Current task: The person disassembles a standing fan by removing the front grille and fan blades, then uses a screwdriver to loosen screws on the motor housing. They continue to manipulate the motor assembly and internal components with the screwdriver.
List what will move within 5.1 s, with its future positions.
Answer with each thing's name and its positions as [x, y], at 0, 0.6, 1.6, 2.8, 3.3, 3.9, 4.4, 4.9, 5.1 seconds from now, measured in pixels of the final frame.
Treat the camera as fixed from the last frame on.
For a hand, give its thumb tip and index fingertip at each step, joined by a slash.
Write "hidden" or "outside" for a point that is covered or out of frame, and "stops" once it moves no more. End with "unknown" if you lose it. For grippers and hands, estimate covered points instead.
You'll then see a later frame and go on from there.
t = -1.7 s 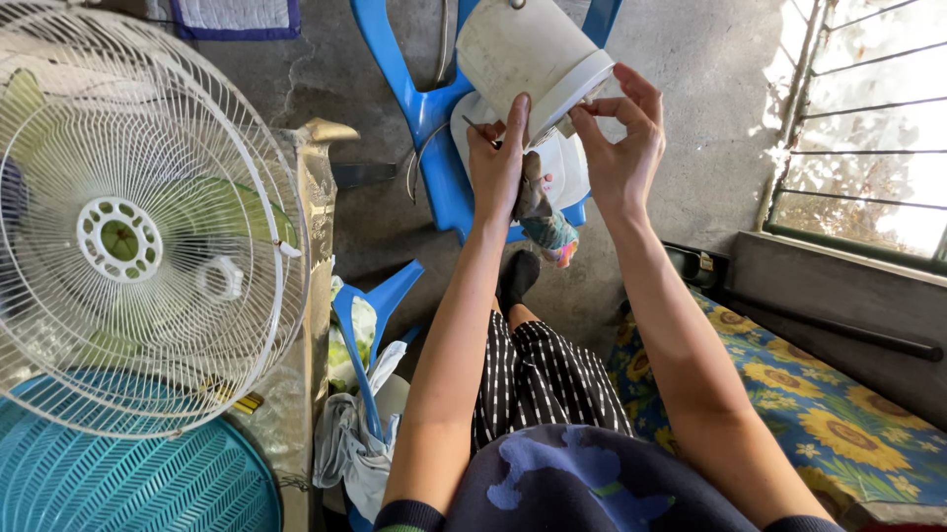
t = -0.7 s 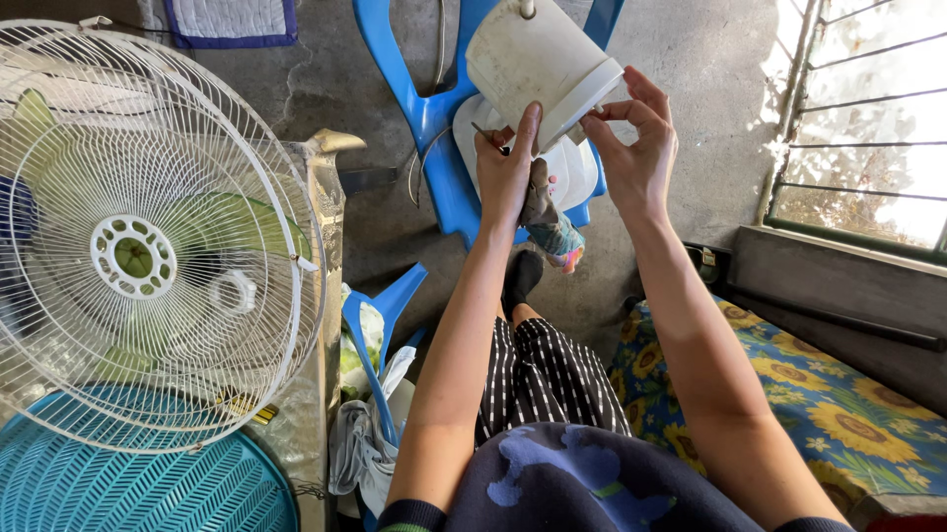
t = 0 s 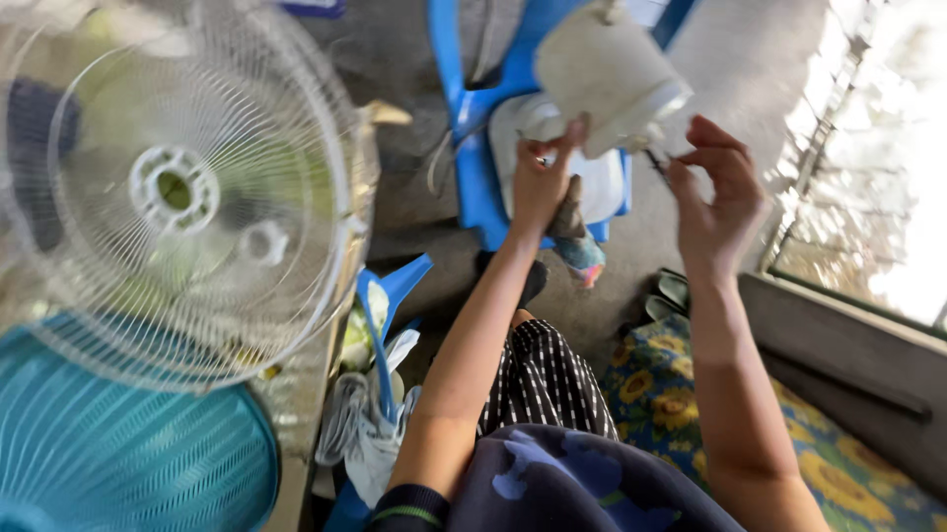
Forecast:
white fan body with motor housing: [607, 77] [607, 44] [607, 44] [603, 66] [615, 38] [614, 28] [610, 28] [612, 15] [618, 13]
black-handled screwdriver: [539, 157] [398, 285] [303, 378] [740, 192] [761, 141] [735, 99] [729, 84] [720, 74] [724, 63]
multicolored cloth rag: [574, 241] [437, 325] [351, 422] [623, 237] [630, 199] [601, 158] [597, 154] [577, 105] [580, 101]
left hand: [577, 127]/[552, 146] [338, 270]/[369, 276] [249, 369]/[275, 366] [638, 116]/[595, 106] [658, 73]/[578, 54] [632, 20]/outside [628, 10]/outside outside outside
right hand: [673, 168]/[678, 157] [401, 242]/[393, 235] [268, 309]/[265, 295] [751, 221]/[752, 200] [771, 166]/[771, 137] [748, 121]/[743, 98] [741, 101]/[730, 82] [742, 79]/[707, 79] [742, 60]/[703, 60]

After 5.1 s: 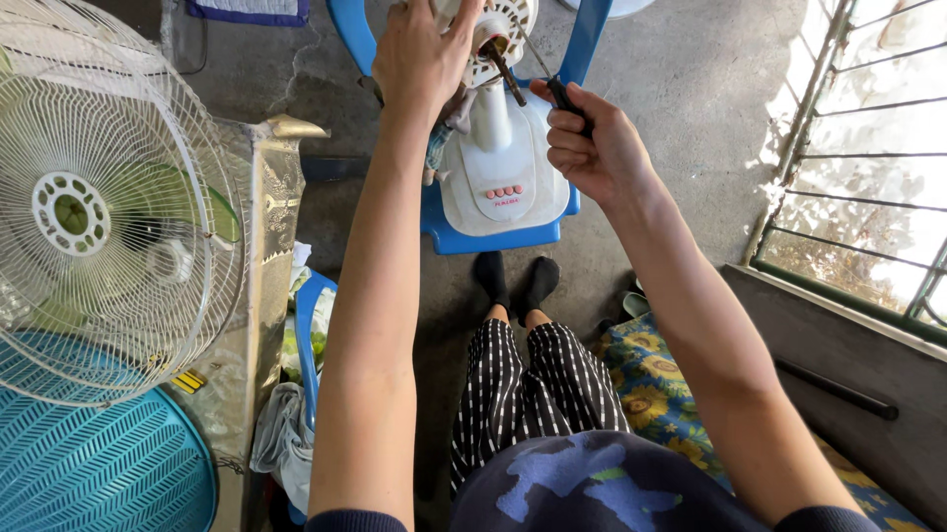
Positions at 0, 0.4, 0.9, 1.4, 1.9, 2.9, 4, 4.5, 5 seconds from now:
black-handled screwdriver: [556, 89] [551, 69] [550, 78] [559, 73] [557, 85] [563, 88] [565, 91] [569, 81] [560, 66]
multicolored cloth rag: [442, 133] [456, 119] [458, 117] [460, 119] [464, 122] [468, 122] stops
left hand: outside [474, 1]/outside outside [481, 4]/outside [489, 7]/outside [490, 10]/outside [492, 11]/outside stops
right hand: [572, 85]/[537, 88] [559, 74]/[544, 77] [563, 76]/[544, 82] [557, 83]/[561, 65] [564, 79]/[549, 81] [574, 78]/[548, 87] [571, 83]/[550, 79] [581, 66]/[555, 70] [579, 70]/[563, 91]

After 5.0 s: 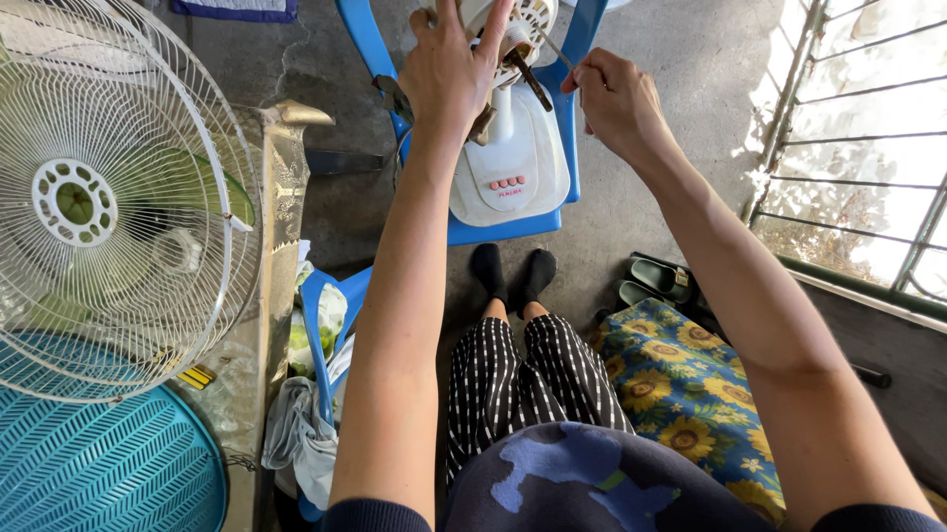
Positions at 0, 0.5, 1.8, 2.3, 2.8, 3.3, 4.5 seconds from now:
black-handled screwdriver: [570, 66] [574, 75] [576, 92] [576, 81] [579, 95] [583, 93] [592, 87]
right hand: [589, 70]/[571, 92] [566, 82]/[569, 82] [578, 68]/[558, 87] [583, 66]/[572, 93] [581, 75]/[567, 95] [587, 70]/[571, 95] [608, 85]/[579, 88]

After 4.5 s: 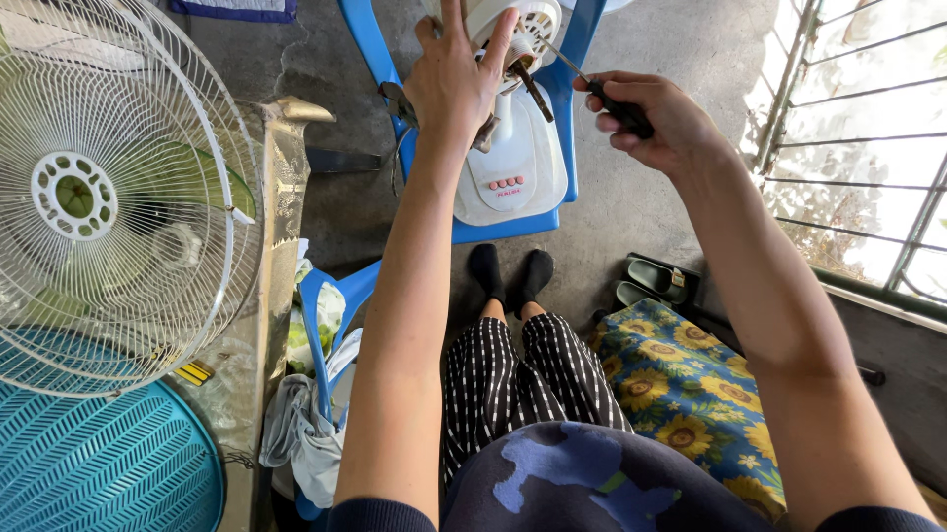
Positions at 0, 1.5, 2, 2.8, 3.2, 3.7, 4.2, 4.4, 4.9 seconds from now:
black-handled screwdriver: [595, 89] [589, 100] [586, 98] [590, 97] [591, 97] [583, 102] [580, 111] [580, 109] [581, 101]
right hand: [611, 87]/[583, 89] [600, 101]/[579, 118] [596, 100]/[581, 113] [596, 98]/[583, 114] [607, 92]/[585, 120] [593, 94]/[578, 115] [594, 106]/[569, 120] [591, 108]/[571, 115] [587, 109]/[577, 118]

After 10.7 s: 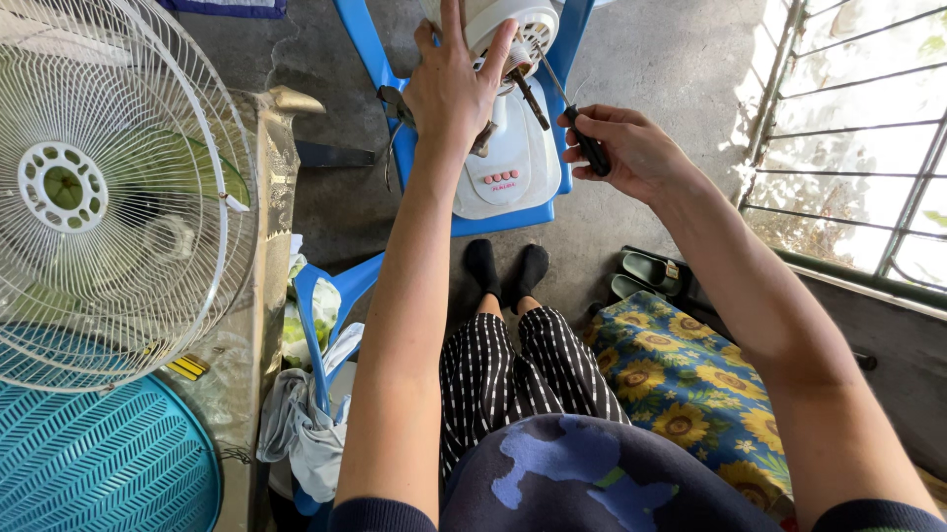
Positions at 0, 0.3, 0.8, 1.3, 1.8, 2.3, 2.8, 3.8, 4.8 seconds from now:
white fan body with motor housing: [518, 33] [520, 34] [507, 40] [494, 65] stops
black-handled screwdriver: [571, 114] [573, 120] [572, 135] [587, 138] [585, 134] [584, 142] [589, 148] [589, 189] [589, 192]
multicolored cloth rag: [482, 139] [484, 143] [485, 156] [491, 205] [614, 251] [612, 250] [610, 260] [586, 291] [581, 290]
left hand: [510, 32]/outside [512, 39]/outside [514, 56]/outside [461, 116]/[444, 97] [588, 149]/[590, 145] [592, 148]/[581, 149] [593, 154]/[600, 149] [596, 201]/[601, 196] [597, 205]/[601, 198]
right hand: [585, 118]/[564, 127] [586, 117]/[564, 130] [582, 136]/[559, 141] [594, 145]/[580, 141] [601, 149]/[598, 116] [597, 157]/[601, 127] [564, 81]/[548, 95] [549, 74]/[547, 86] [562, 73]/[558, 88]

